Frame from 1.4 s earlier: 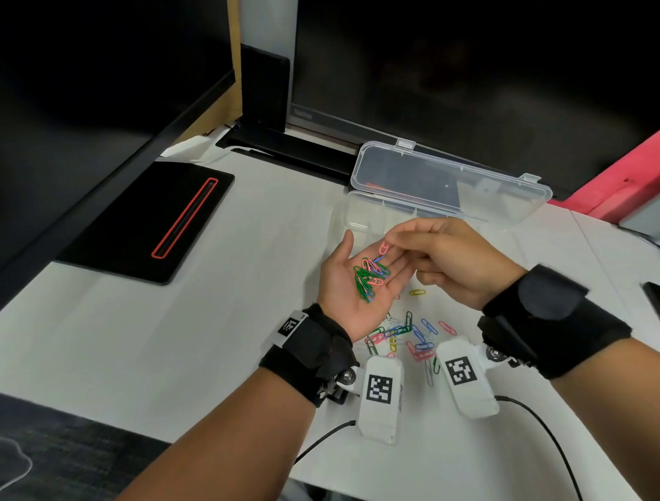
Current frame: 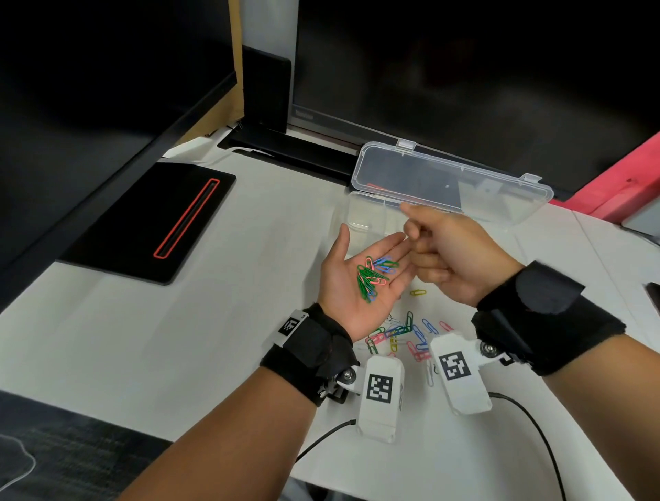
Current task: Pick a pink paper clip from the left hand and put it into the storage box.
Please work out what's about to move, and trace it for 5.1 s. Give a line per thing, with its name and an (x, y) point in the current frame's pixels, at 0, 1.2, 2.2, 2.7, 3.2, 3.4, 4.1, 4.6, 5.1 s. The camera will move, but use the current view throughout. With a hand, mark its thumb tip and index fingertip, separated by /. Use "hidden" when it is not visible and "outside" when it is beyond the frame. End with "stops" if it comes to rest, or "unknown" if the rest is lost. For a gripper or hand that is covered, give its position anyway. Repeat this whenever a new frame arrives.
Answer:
pink paper clip: (370, 263) (394, 242) hidden hidden hidden hidden hidden hidden hidden
bunch of green paper clips: (368, 280) (370, 281) (366, 282) (365, 281) (364, 276) (360, 274) (359, 266) (364, 274) (370, 282)
left hand: (352, 225)/(404, 242) (355, 222)/(410, 241) (348, 227)/(400, 244) (348, 226)/(399, 242) (342, 226)/(393, 240) (334, 226)/(385, 236) (334, 226)/(390, 237) (336, 224)/(391, 234) (342, 227)/(398, 238)
right hand: (399, 207)/(414, 235) (398, 235)/(404, 248) (376, 285)/(364, 279) (389, 268)/(377, 272) (413, 219)/(414, 242) (407, 214)/(385, 242) (364, 274)/(361, 281) (374, 264)/(372, 269) (356, 256)/(351, 259)

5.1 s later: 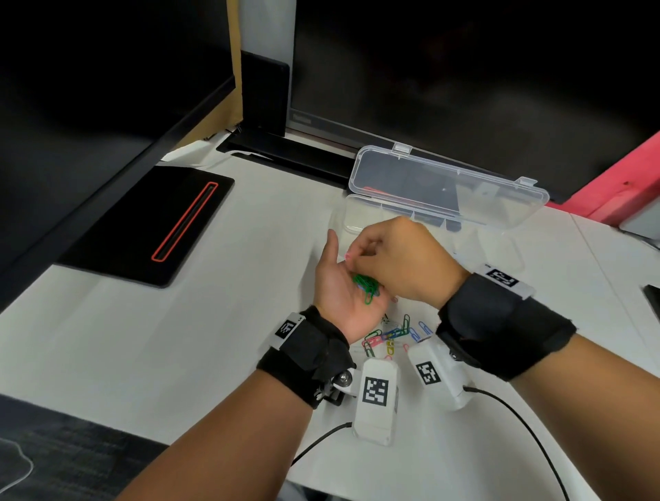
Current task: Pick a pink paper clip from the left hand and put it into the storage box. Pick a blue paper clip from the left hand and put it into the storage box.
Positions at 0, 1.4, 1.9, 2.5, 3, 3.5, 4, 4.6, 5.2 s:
blue paper clip: hidden hidden hidden hidden hidden hidden (386, 282) (387, 281) (421, 256)
bunch of green paper clips: (366, 285) (330, 262) (361, 273) (371, 285) stops
left hand: (339, 230)/(395, 241) (302, 216)/(352, 217) (335, 222)/(386, 230) (348, 232)/(398, 241) stops
right hand: (353, 259)/(347, 262) (416, 172)/(418, 191) (383, 261)/(374, 241) (393, 260)/(383, 254) (383, 272)/(374, 262) (397, 263)/(382, 261) (413, 238)/(417, 260) (405, 256)/(400, 271) (421, 253)/(425, 265)

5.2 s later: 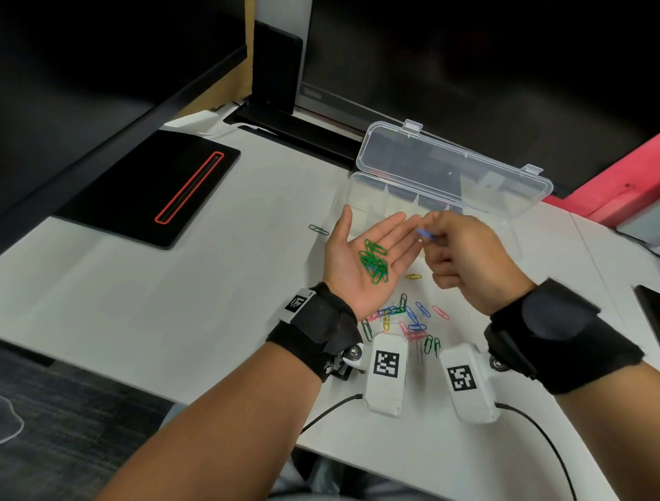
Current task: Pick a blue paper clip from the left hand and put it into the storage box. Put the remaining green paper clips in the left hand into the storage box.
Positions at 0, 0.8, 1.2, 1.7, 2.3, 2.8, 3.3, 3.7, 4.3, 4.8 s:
blue paper clip: hidden hidden hidden (372, 269) (380, 257) (492, 245) hidden hidden hidden hidden
bunch of green paper clips: (373, 261) (370, 261) (371, 257) (368, 256) (363, 256) (341, 238) (319, 229) (317, 229) (321, 230) (306, 232)
left hand: (355, 206)/(403, 223) (350, 206)/(398, 221) (352, 211)/(399, 225) (352, 210)/(401, 225) (346, 211)/(393, 223) (321, 196)/(363, 200) (299, 189)/(340, 194) (298, 187)/(337, 192) (303, 188)/(342, 191) (287, 191)/(327, 193)
right hand: (424, 231)/(428, 241) (410, 232)/(394, 248) (378, 267)/(376, 254) (379, 264)/(375, 260) (387, 255)/(382, 258) (483, 245)/(492, 255) (445, 163)/(456, 198) (371, 136)/(379, 161) (421, 131)/(411, 159) (368, 251)/(341, 241)

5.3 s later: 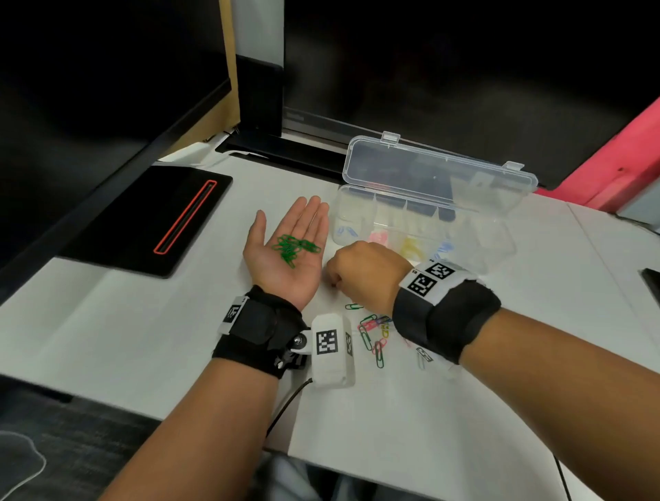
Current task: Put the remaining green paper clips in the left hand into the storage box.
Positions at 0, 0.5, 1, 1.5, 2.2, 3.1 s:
bunch of green paper clips: (294, 247) (293, 243) (299, 246) (294, 245) (313, 250) (317, 249)
left hand: (268, 211)/(308, 207) (267, 207)/(306, 203) (274, 211)/(312, 205) (270, 210)/(307, 203) (296, 209)/(332, 209) (296, 209)/(342, 206)
right hand: (345, 278)/(336, 281) (368, 178)/(358, 184) (339, 207)/(348, 206) (327, 194)/(341, 200) (449, 215)/(467, 212) (319, 258)/(323, 248)

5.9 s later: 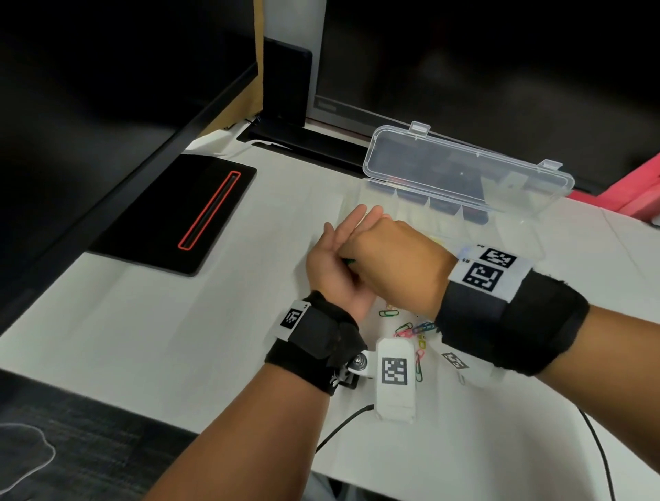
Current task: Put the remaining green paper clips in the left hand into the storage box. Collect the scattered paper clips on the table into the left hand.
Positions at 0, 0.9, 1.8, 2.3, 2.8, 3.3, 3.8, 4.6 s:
bunch of mixed-color paper clips: (410, 330) (410, 330) (426, 335) (445, 338) (421, 338) (429, 317) (407, 299) (339, 292)
left hand: (331, 228)/(370, 213) (354, 224)/(363, 222) (421, 313)/(427, 288) (457, 371)/(439, 316) (418, 347)/(427, 339) (431, 281)/(443, 280) (422, 282)/(456, 275) (345, 267)/(375, 261)
right hand: (358, 243)/(352, 237) (407, 184)/(411, 203) (489, 308)/(442, 307) (466, 404)/(456, 317) (432, 373)/(429, 321) (433, 330)/(437, 314) (420, 329)/(405, 291) (474, 422)/(470, 334)

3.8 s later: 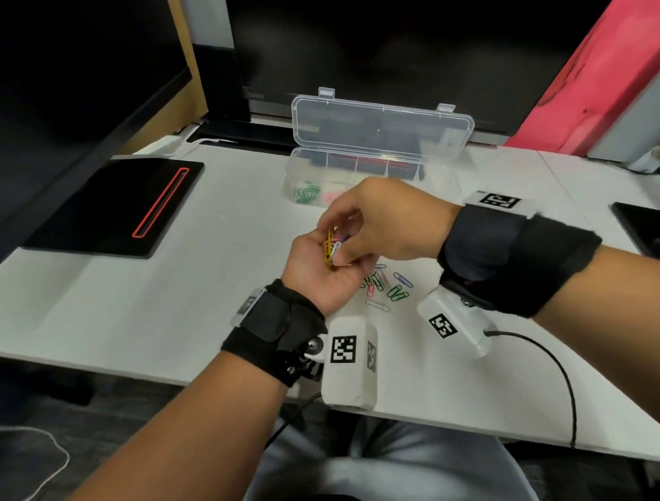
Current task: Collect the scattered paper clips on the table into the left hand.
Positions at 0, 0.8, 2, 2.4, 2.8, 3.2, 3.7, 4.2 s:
bunch of mixed-color paper clips: (333, 246) (281, 254) (320, 269) (275, 255) (275, 258) (275, 258) (275, 262) (303, 277)
left hand: (342, 228)/(365, 214) (278, 228)/(303, 218) (318, 243)/(341, 235) (271, 230)/(295, 216) (270, 231)/(295, 218) (270, 231)/(296, 219) (270, 235)/(295, 223) (301, 247)/(325, 239)
right hand: (331, 261)/(318, 233) (396, 336)/(397, 269) (324, 239)/(320, 214) (373, 310)/(378, 283) (347, 327)/(323, 247) (322, 323)/(318, 247) (336, 295)/(332, 288) (327, 248)/(327, 236)

